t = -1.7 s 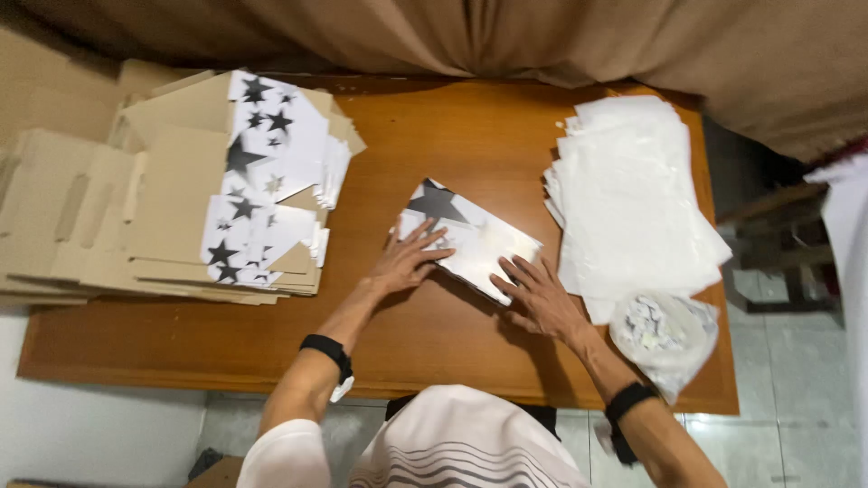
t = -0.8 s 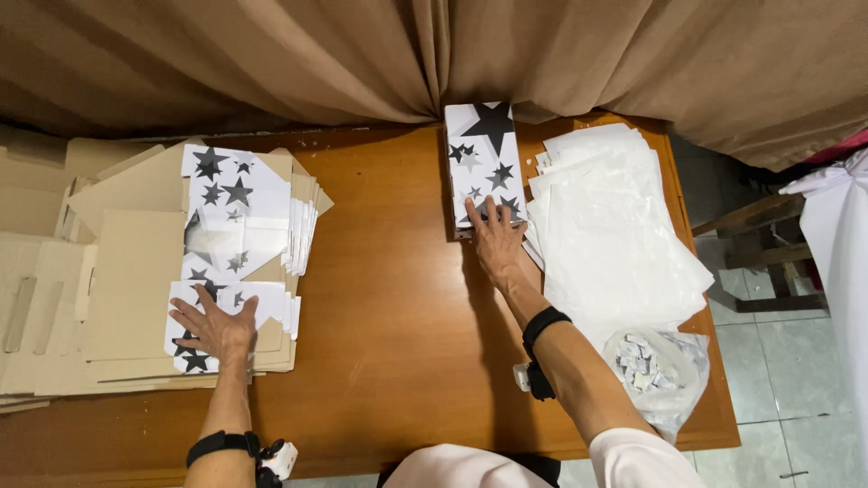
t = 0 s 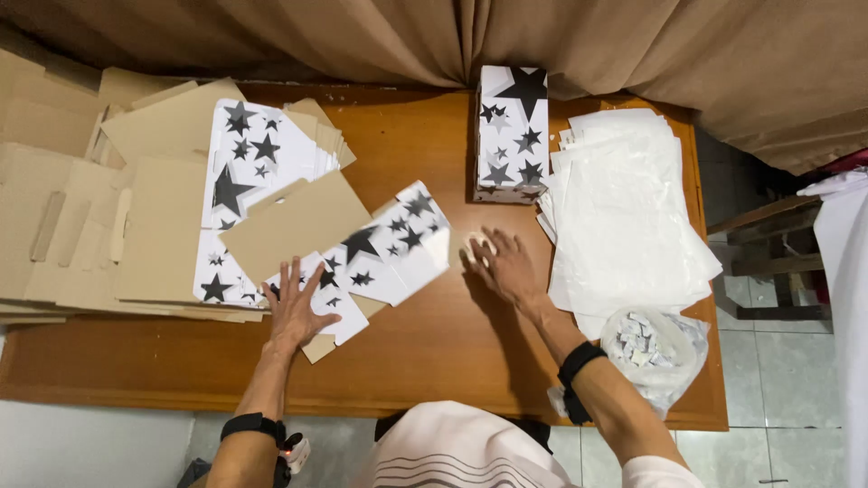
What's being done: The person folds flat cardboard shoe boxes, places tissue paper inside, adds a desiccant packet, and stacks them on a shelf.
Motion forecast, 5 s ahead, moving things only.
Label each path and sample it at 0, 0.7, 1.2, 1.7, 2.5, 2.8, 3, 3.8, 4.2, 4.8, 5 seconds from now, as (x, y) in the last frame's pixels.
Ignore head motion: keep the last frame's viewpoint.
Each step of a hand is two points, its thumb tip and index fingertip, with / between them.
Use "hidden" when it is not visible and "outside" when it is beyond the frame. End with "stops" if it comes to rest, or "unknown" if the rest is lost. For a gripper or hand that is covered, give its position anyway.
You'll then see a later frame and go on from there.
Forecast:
star-patterned shoe box: (339, 255) (444, 312) (448, 317) (446, 323) (445, 321) (446, 322) (446, 319) (452, 324) (448, 325) (445, 331) (440, 328)
left hand: (341, 320)/(321, 264) (428, 346)/(431, 296) (431, 339)/(436, 310) (439, 333)/(434, 314) (437, 347)/(441, 319) (440, 352)/(441, 319) (440, 352)/(450, 315) (423, 351)/(419, 311) (425, 345)/(421, 308) (452, 381)/(450, 327) (453, 391)/(457, 329)
right hand: (477, 262)/(476, 238) (485, 319)/(483, 286) (484, 338)/(479, 312) (469, 331)/(473, 311) (470, 313)/(481, 311) (491, 308)/(498, 296) (483, 348)/(482, 313) (496, 368)/(510, 323) (505, 372)/(537, 329) (532, 327)/(555, 303) (537, 309)/(556, 285)

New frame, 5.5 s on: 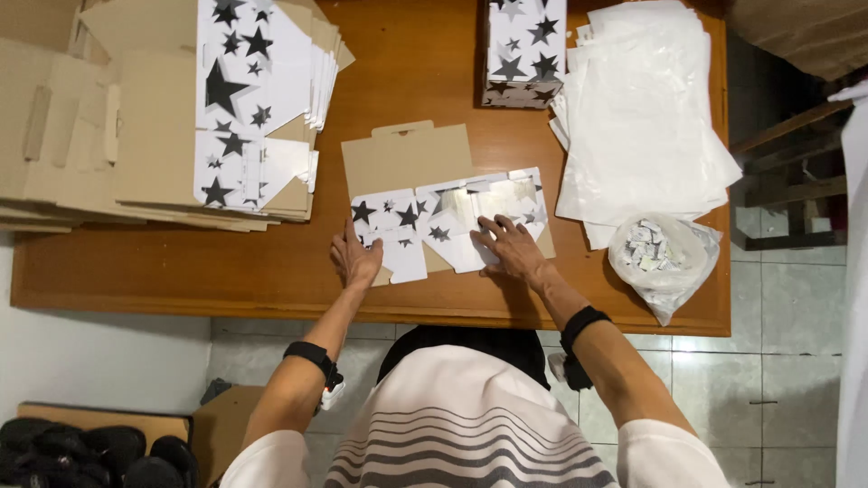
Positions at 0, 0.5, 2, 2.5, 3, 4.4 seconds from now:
star-patterned shoe box: (437, 205) (431, 198) (445, 194) (457, 173) (466, 180) (468, 180)
left hand: (381, 246)/(347, 221) (356, 221)/(352, 220) (401, 218)/(351, 154) (390, 174)/(381, 130) (383, 177)/(381, 133) (430, 215)/(398, 168)
right hand: (486, 278)/(473, 234) (479, 240)/(477, 227) (423, 138)/(424, 123) (466, 154)/(469, 118) (530, 233)/(541, 196) (506, 232)/(497, 210)

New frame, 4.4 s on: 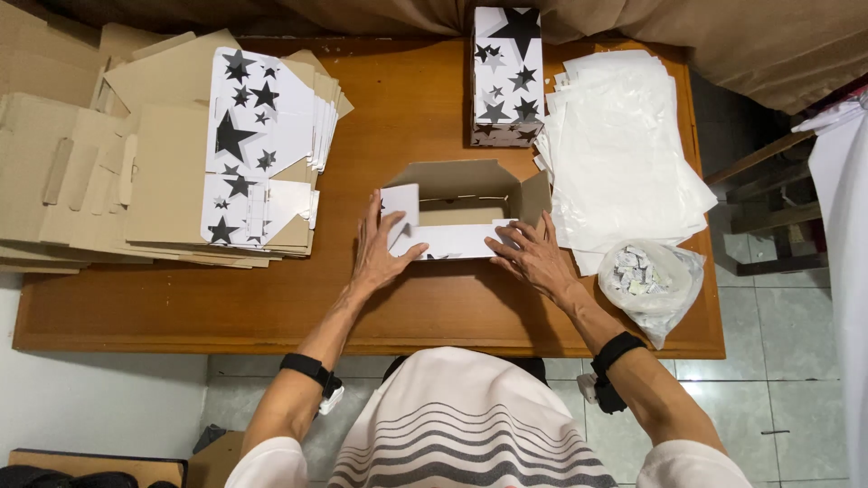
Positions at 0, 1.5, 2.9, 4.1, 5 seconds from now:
left hand: (425, 247)/(393, 205) (432, 238)/(438, 220) (422, 222)/(408, 196) (413, 217)/(393, 195) (417, 222)/(385, 185)
right hand: (496, 261)/(487, 240) (508, 236)/(495, 212) (466, 246)/(468, 227) (496, 200)/(516, 172) (484, 212)/(509, 183)

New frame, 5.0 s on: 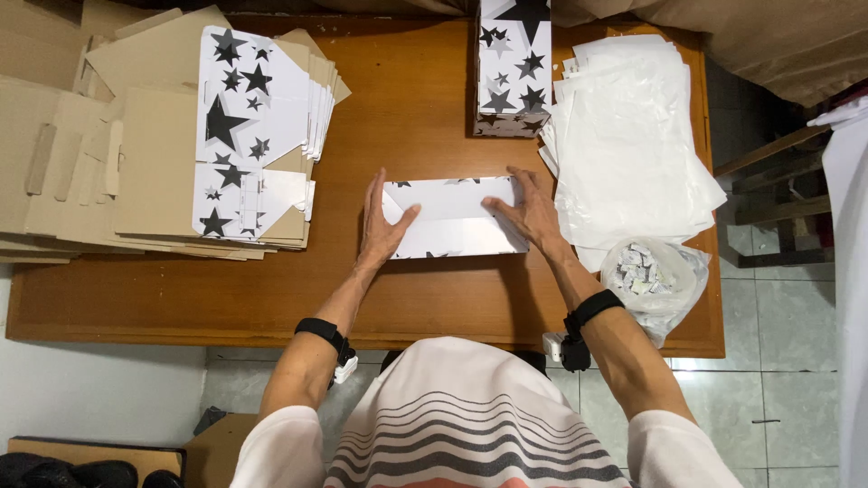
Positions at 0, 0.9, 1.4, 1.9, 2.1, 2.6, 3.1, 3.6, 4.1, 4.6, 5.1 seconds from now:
star-patterned shoe box: (453, 217) (441, 210) (448, 191) (452, 189) (456, 189) (456, 186) (444, 199) (437, 200) (446, 202) (461, 198) (452, 201)
white tissue paper sheet: (636, 144) (636, 144) (636, 144) (636, 144) (636, 144) (636, 144) (623, 144) (610, 149) (614, 163) (560, 160) (469, 170)
left hand: (416, 210)/(383, 171) (349, 205)/(350, 208) (371, 202)/(368, 192) (393, 214)/(384, 198) (384, 213)/(377, 195) (381, 210)/(374, 196) (382, 208)/(370, 188) (369, 213)/(366, 201) (377, 216)/(371, 204) (386, 212)/(384, 199) (387, 209)/(367, 190)
right hand: (486, 201)/(512, 170) (547, 174)/(515, 192) (519, 205)/(522, 196) (521, 215)/(527, 203) (529, 219)/(534, 207) (550, 212)/(549, 210) (567, 226)/(573, 204) (572, 225)/(571, 217) (586, 226)/(591, 224) (542, 202)/(546, 191) (458, 233)/(464, 220)

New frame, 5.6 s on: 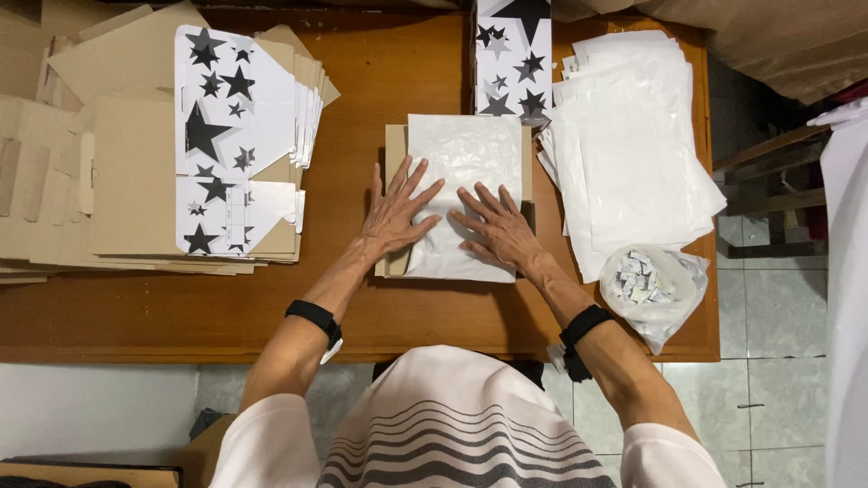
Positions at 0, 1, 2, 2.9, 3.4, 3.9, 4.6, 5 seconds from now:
star-patterned shoe box: (454, 206) (454, 206) (454, 206) (454, 206) (454, 206) (463, 196) stops
white tissue paper sheet: (462, 197) (460, 193) (467, 193) (467, 192) (462, 197) (470, 198) (468, 220) (469, 227)
small desiccant packet: hidden hidden hidden (547, 218) (451, 232) (451, 232) hidden hidden
left hand: (441, 222)/(444, 183) (431, 215)/(442, 189) (431, 202)/(425, 167) (428, 192)/(419, 157) (419, 190)/(402, 159) (419, 190)/(393, 150) (432, 215)/(417, 176) (419, 220)/(415, 179)
right hand: (463, 248)/(451, 211) (454, 263)/(443, 230) (585, 201)/(586, 195) (558, 216)/(554, 209) (513, 175)/(528, 161) (521, 186)/(519, 192) (506, 226)/(520, 231) (505, 235)/(518, 233)

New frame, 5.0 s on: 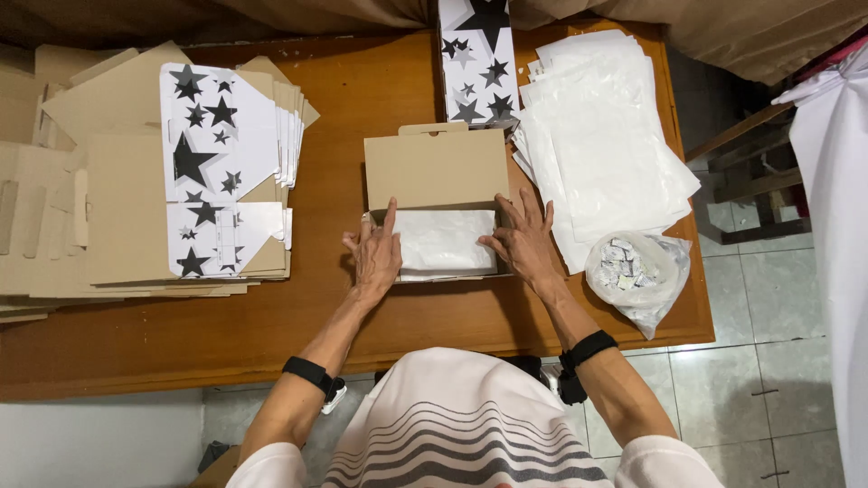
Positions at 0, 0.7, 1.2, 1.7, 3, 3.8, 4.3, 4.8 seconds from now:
star-patterned shoe box: (438, 207) (440, 209) (438, 211) (439, 210) (440, 234) (441, 245) stops
left hand: (398, 238)/(390, 200) (373, 236)/(357, 210) (380, 248)/(376, 230) (385, 274)/(379, 249) (388, 279)/(375, 246) (416, 298)/(408, 262) (418, 290)/(421, 259) (415, 290)/(422, 263)
right hand: (480, 246)/(494, 243) (501, 234)/(513, 205) (502, 241)/(506, 220) (528, 260)/(507, 240) (513, 218)/(512, 200) (471, 293)/(473, 256) (471, 284)/(462, 258) (464, 293)/(453, 272)

